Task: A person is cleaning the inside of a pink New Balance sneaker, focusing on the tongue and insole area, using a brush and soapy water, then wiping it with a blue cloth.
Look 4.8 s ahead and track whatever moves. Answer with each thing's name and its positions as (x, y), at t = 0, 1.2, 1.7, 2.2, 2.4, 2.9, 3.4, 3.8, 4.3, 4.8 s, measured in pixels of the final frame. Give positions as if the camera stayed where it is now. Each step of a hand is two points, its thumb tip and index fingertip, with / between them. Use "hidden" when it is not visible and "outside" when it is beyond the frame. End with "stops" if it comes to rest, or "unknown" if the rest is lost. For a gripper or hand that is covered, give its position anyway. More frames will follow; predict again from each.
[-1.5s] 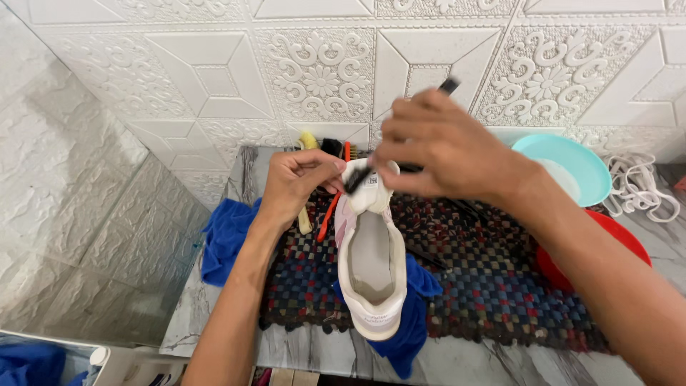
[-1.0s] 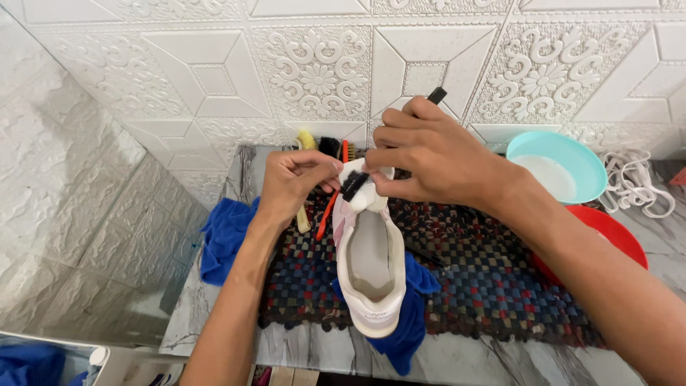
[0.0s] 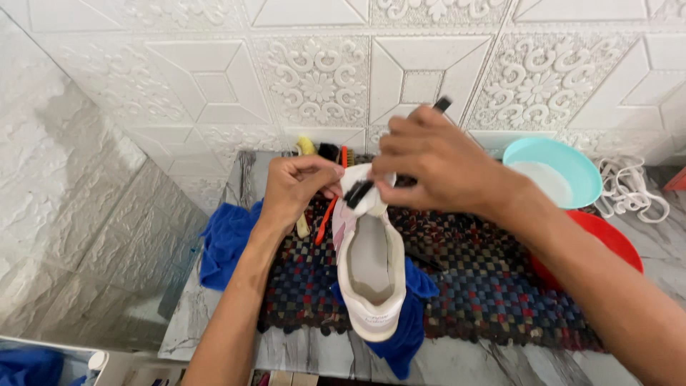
black long-handled brush: (397, 153) (395, 158) (442, 127) (419, 157) (414, 144) (402, 161) (446, 122) (418, 148) (410, 181) (447, 159)
left hand: (341, 175)/(345, 179) (341, 174)/(344, 181) (338, 174)/(343, 178) (338, 173)/(341, 178) (336, 171)/(340, 179) (335, 173)/(337, 183) (332, 172)/(337, 179) (374, 186)/(374, 193) (367, 180)/(366, 202) (375, 194)/(372, 185)
right hand: (374, 193)/(376, 192) (371, 192)/(384, 188) (416, 133)/(418, 136) (391, 174)/(393, 172) (385, 158)/(399, 163) (370, 181)/(378, 188) (411, 133)/(418, 130) (406, 152)/(402, 156) (394, 183)/(399, 187) (442, 161)/(439, 155)

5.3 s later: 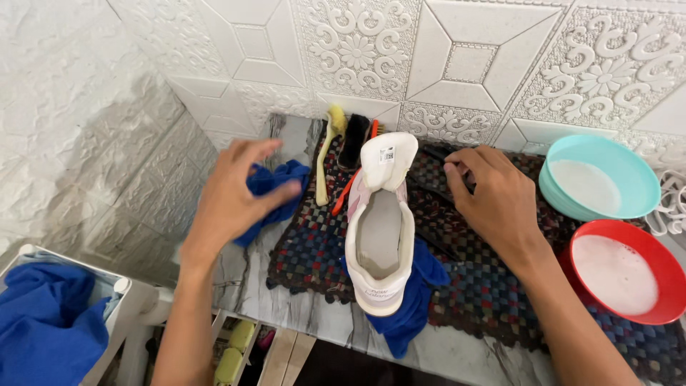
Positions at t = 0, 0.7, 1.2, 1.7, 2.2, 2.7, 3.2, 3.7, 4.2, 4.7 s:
black long-handled brush: (456, 169) (445, 200) stops
blue microfiber cloth: (273, 191) (199, 182) (143, 182) (385, 183) (384, 147) (304, 89) (392, 155) (387, 154) (378, 128) (398, 165)
left hand: (305, 196)/(282, 155) (168, 161)/(177, 140) (271, 140)/(297, 139) (420, 198)/(416, 199) (392, 158)/(394, 143) (311, 149)/(316, 106) (380, 150)/(396, 129) (398, 192)/(409, 130) (365, 97)/(356, 128) (419, 195)/(439, 115)
right hand: (450, 170)/(453, 167) (448, 169)/(447, 167) (441, 176)/(439, 169) (401, 238)/(421, 236) (403, 252)/(423, 235) (398, 241)/(425, 250) (402, 248)/(416, 231) (401, 247)/(411, 230) (408, 250)/(429, 247) (407, 249)/(425, 245)

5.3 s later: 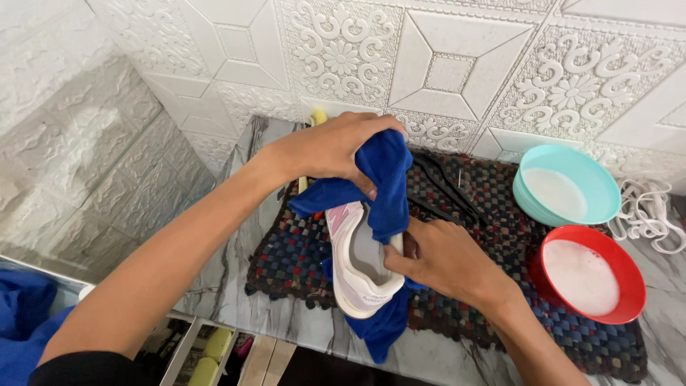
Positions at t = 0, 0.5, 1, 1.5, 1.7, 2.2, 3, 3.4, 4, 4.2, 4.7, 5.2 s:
pink and white New Balance sneaker: (362, 236) (362, 234) (361, 233) (363, 233) (361, 235) (361, 234) (363, 224) (362, 224) (361, 223) (362, 215) (391, 172) (371, 178)
blue microfiber cloth: (375, 177) (368, 169) (370, 168) (370, 171) (366, 174) (363, 168) (298, 58) (231, 58) (260, 149) stops
left hand: (378, 209)/(406, 140) (367, 168)/(390, 131) (380, 158)/(381, 153) (375, 166)/(402, 142) (363, 197)/(399, 138) (368, 178)/(390, 145) (253, 22)/(256, 0) (228, 64)/(224, 32) (234, 63)/(204, 124) (204, 60)/(230, 108) (297, 74)/(331, 73) (310, 109)/(388, 108)
right hand: (378, 252)/(406, 262) (379, 247)/(400, 259) (381, 246)/(401, 253) (380, 251)/(399, 245) (382, 249)/(395, 233) (382, 251)/(393, 235) (386, 256)/(401, 250) (385, 256)/(400, 252) (389, 253)/(416, 284) (399, 236)/(431, 254) (419, 205)/(438, 242) (408, 214)/(423, 248)

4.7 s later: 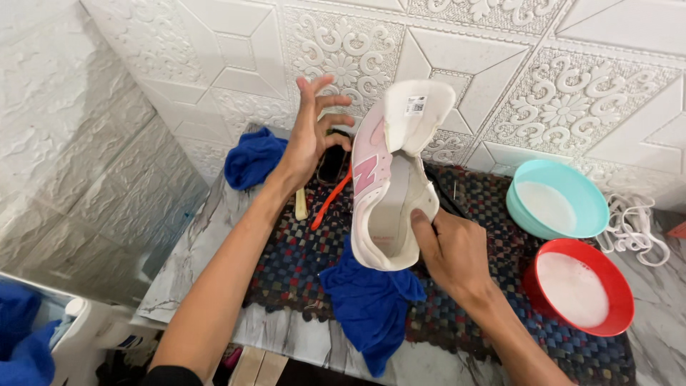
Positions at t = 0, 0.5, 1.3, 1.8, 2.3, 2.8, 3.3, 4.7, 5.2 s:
pink and white New Balance sneaker: (392, 182) (373, 189) (379, 197) (380, 201) (371, 200) (371, 200) (351, 200) (358, 203) (359, 207)
black long-handled brush: (425, 218) (425, 218) (425, 218) (425, 218) (425, 218) (425, 218) (425, 218) (464, 183) (462, 189)
left hand: (301, 85)/(334, 83) (315, 120)/(391, 120) (346, 126)/(388, 131) (331, 121)/(404, 128) (345, 127)/(379, 110) (355, 128)/(370, 113) (321, 122)/(370, 123) (320, 128)/(374, 132) (324, 133)/(364, 132)
right hand: (420, 216)/(438, 253) (408, 224)/(423, 258) (440, 210)/(449, 190) (422, 214)/(469, 169) (350, 181)/(380, 110) (355, 197)/(358, 147) (433, 210)/(438, 194) (455, 198)/(453, 159) (456, 194)/(446, 156)

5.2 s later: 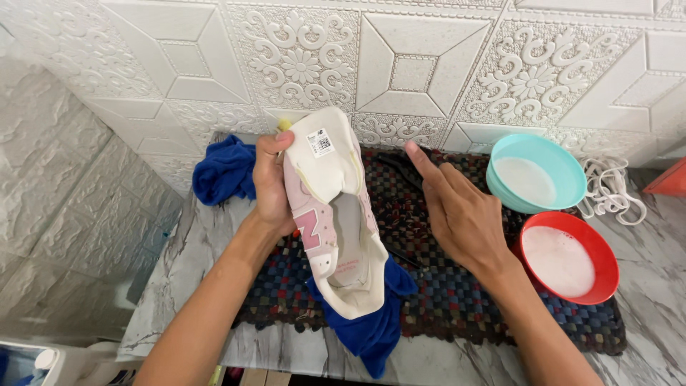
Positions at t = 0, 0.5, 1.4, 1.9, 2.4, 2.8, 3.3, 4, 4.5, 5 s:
pink and white New Balance sneaker: (334, 214) (335, 214) (340, 207) (341, 202) (351, 202) (358, 201) (352, 195) (355, 197) (358, 200) (353, 197)
black long-handled brush: (434, 188) (446, 186) (492, 204) (537, 210) (602, 168) (577, 169) (648, 198) (659, 234) (458, 207) (440, 210)
left hand: (286, 142)/(329, 135) (289, 141)/(333, 135) (308, 129)/(331, 130) (298, 131)/(313, 159) (295, 144)/(328, 136) (305, 133)/(341, 126) (293, 139)/(318, 138) (301, 138)/(314, 140) (303, 141)/(324, 131) (299, 137)/(324, 138)
right hand: (431, 188)/(417, 151) (434, 185)/(422, 152) (488, 178)/(469, 156) (523, 182)/(500, 184) (584, 177)/(575, 176) (573, 181)/(559, 172) (664, 216)/(665, 192) outside/(672, 240) (462, 209)/(422, 218) (421, 226)/(405, 225)

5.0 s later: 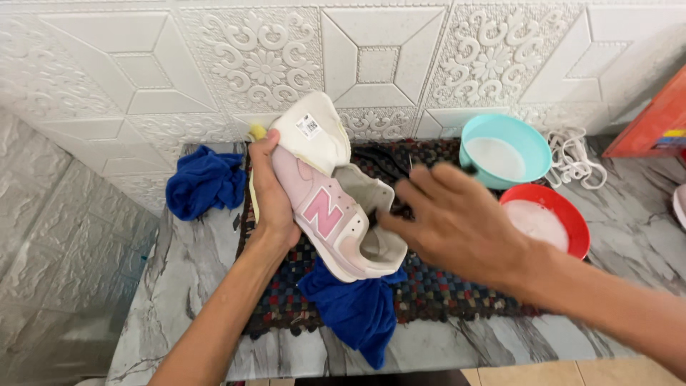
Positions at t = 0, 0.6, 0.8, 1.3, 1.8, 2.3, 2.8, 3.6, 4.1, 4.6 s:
black long-handled brush: (418, 197) (535, 141) (533, 151) (587, 211) (587, 215) (431, 193) (391, 155) (547, 141) (563, 148) (577, 217)
right hand: (402, 215)/(387, 216) (545, 151)/(531, 145) (535, 160)/(521, 151) (605, 224)/(607, 208) (610, 227)/(603, 211) (435, 206)/(404, 210) (393, 171)/(377, 179) (564, 153)/(556, 147) (577, 162)/(562, 146) (599, 231)/(588, 215)

